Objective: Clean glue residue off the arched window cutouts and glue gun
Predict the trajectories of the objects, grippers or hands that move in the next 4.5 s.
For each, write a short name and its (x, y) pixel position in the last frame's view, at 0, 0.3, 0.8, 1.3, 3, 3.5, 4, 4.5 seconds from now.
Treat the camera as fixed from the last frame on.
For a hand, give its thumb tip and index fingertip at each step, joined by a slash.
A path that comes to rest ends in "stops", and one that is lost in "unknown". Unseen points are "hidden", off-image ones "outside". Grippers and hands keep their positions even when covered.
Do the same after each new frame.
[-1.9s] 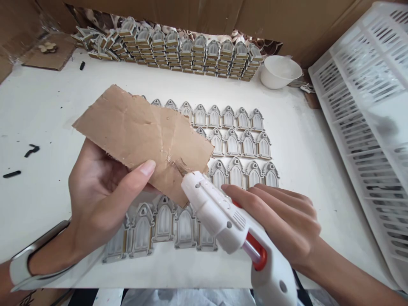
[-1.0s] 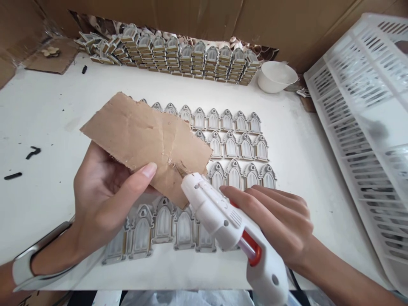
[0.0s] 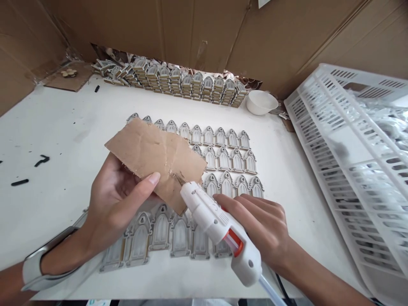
brown cardboard scrap: (157, 159) (156, 159) (154, 159) (156, 160) (53, 130) stops
white hot glue gun: (219, 224) (218, 225) (218, 226) (217, 226) (268, 159) (345, 228) (341, 239) (354, 254)
left hand: (160, 175)/(148, 147) (159, 177)/(148, 149) (158, 176)/(147, 149) (160, 175)/(145, 146) outside/(4, 167) unknown
right hand: (228, 206)/(217, 204) (227, 206)/(217, 204) (229, 206)/(217, 204) (227, 206)/(216, 203) (244, 173)/(244, 162) (323, 240)/(292, 228) (317, 241)/(284, 229) (334, 253)/(290, 238)

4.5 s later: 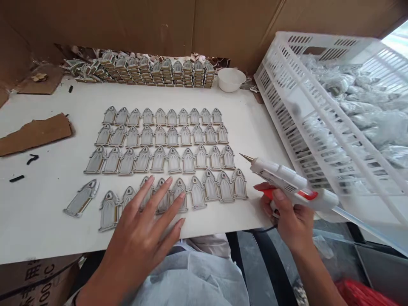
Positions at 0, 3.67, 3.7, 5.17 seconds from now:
left hand: (174, 216)/(184, 197) (47, 207)/outside (55, 206)/(11, 199) (166, 206)/(174, 204)
right hand: (274, 186)/(254, 190) (276, 185)/(262, 190) stops

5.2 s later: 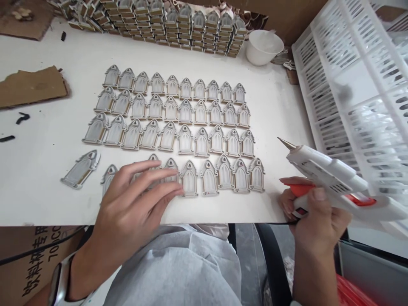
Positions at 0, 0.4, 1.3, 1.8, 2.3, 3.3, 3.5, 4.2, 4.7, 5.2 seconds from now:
white hot glue gun: (338, 183) (335, 180) (332, 177) (309, 180) (246, 200) (265, 139) (315, 137) (297, 144) (297, 144) (301, 134)
arched window cutout: (81, 169) (81, 169) (81, 169) (81, 169) (81, 191) (87, 179) (87, 179) hidden hidden hidden
left hand: (172, 188)/(182, 187) (188, 177)/(184, 162) (173, 173)/(177, 161) (94, 195)/(96, 177) (85, 200)/(74, 180) unknown
right hand: (308, 182)/(285, 183) (308, 182)/(284, 183) (305, 181)/(284, 182) (288, 185)/(267, 186) (228, 217)/(228, 204) (240, 153)/(236, 164) (297, 141)/(277, 167) (291, 141)/(272, 171) (287, 145)/(284, 177) (286, 138)/(317, 177)

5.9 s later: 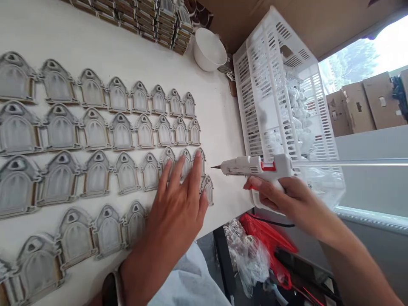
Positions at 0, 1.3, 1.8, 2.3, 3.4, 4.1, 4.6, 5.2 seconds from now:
white hot glue gun: (255, 167) (238, 172) (254, 172) (225, 166) (213, 155) (230, 174) (228, 175) (234, 178)
left hand: (203, 188)/(202, 155) (202, 188)/(202, 156) (205, 191)/(204, 157) (188, 196)/(187, 164) (189, 195)/(182, 158) (189, 195)/(181, 155) (188, 193)/(182, 157) (191, 193)/(185, 157)
right hand: (248, 179)/(258, 201) (234, 183)/(256, 203) (252, 189)/(261, 197) (221, 176)/(225, 194) (215, 172)/(238, 182) (226, 186)/(248, 207) (224, 188)/(249, 210) (234, 197)/(256, 214)

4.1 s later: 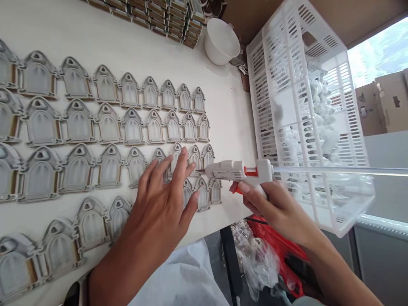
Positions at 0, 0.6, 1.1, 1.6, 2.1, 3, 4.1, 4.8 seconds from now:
white hot glue gun: (240, 172) (237, 173) (243, 176) (222, 164) (217, 160) (225, 156) (212, 178) (198, 164)
left hand: (196, 191)/(189, 151) (195, 189)/(190, 152) (198, 189)/(192, 153) (180, 196)/(171, 158) (179, 194)/(170, 156) (177, 192)/(164, 154) (178, 192)/(164, 153) (156, 202)/(148, 164)
right hand: (235, 184)/(258, 207) (233, 186)/(259, 210) (244, 195)/(267, 215) (215, 176)/(220, 192) (211, 173)/(232, 195) (217, 175)/(268, 196) (210, 195)/(241, 211) (192, 179)/(225, 200)

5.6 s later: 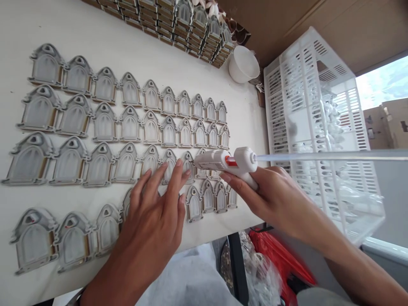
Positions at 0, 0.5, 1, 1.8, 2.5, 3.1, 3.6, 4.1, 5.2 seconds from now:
white hot glue gun: (226, 162) (239, 163) (231, 177) (228, 181) (223, 171) (205, 162) (205, 158) (203, 166) (211, 172)
left hand: (179, 196)/(186, 162) (181, 194)/(184, 161) (182, 192)/(183, 159) (183, 192)/(183, 159) (165, 202)/(165, 165) (160, 197)/(158, 161) (164, 197)/(155, 157) stops
right hand: (222, 177)/(260, 199) (235, 183)/(281, 204) (225, 191)/(259, 212) (226, 199)/(261, 221) (217, 188)/(238, 204) (200, 176)/(229, 196) (197, 175)/(238, 197) (197, 186)/(249, 206) (204, 189)/(238, 210)

